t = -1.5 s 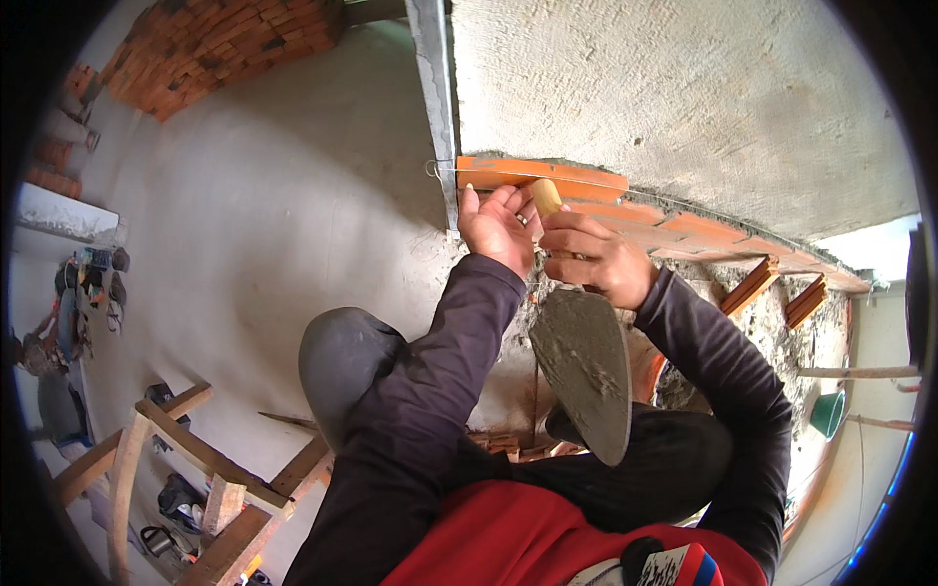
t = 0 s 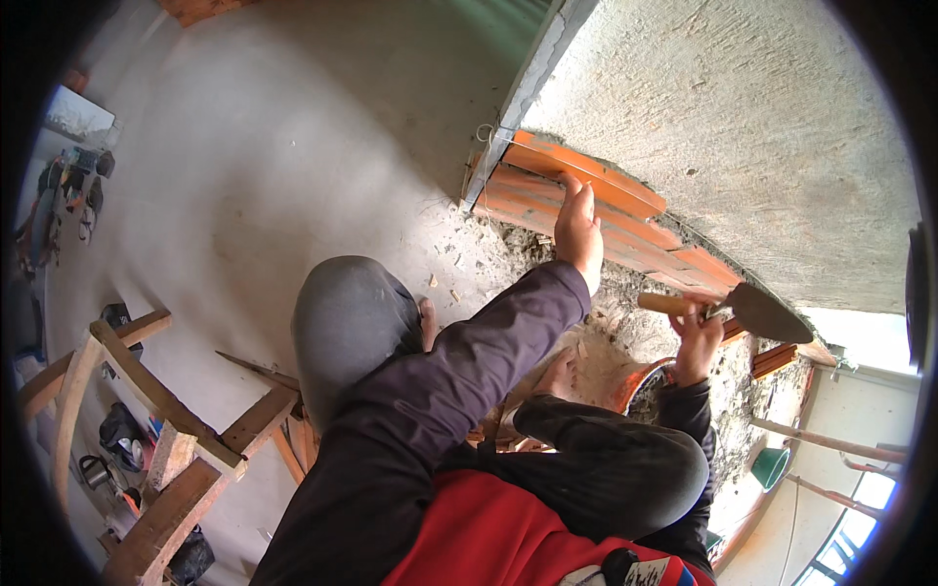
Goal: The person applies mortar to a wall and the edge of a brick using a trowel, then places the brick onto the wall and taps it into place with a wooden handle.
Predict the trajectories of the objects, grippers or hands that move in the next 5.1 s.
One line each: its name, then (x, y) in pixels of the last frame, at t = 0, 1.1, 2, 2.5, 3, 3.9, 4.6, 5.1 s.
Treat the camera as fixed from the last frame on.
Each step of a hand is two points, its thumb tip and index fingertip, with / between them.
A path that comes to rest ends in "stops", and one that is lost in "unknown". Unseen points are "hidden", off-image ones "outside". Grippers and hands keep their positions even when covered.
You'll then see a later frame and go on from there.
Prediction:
trowel with wooden handle: (742, 305) (714, 302) (715, 297) (746, 310) (767, 200) (760, 199) (771, 198) (809, 271)
left hand: (581, 184)/(565, 175) (579, 177)/(559, 175) (582, 178)/(547, 174) (573, 175)/(556, 171) (559, 175)/(564, 171) stops
right hand: (700, 299)/(700, 295) (704, 265)/(695, 256) (700, 264)/(692, 255) (716, 280)/(719, 272) (682, 197)/(694, 180) (688, 201)/(697, 187) (691, 201)/(702, 186) (752, 274)/(755, 263)

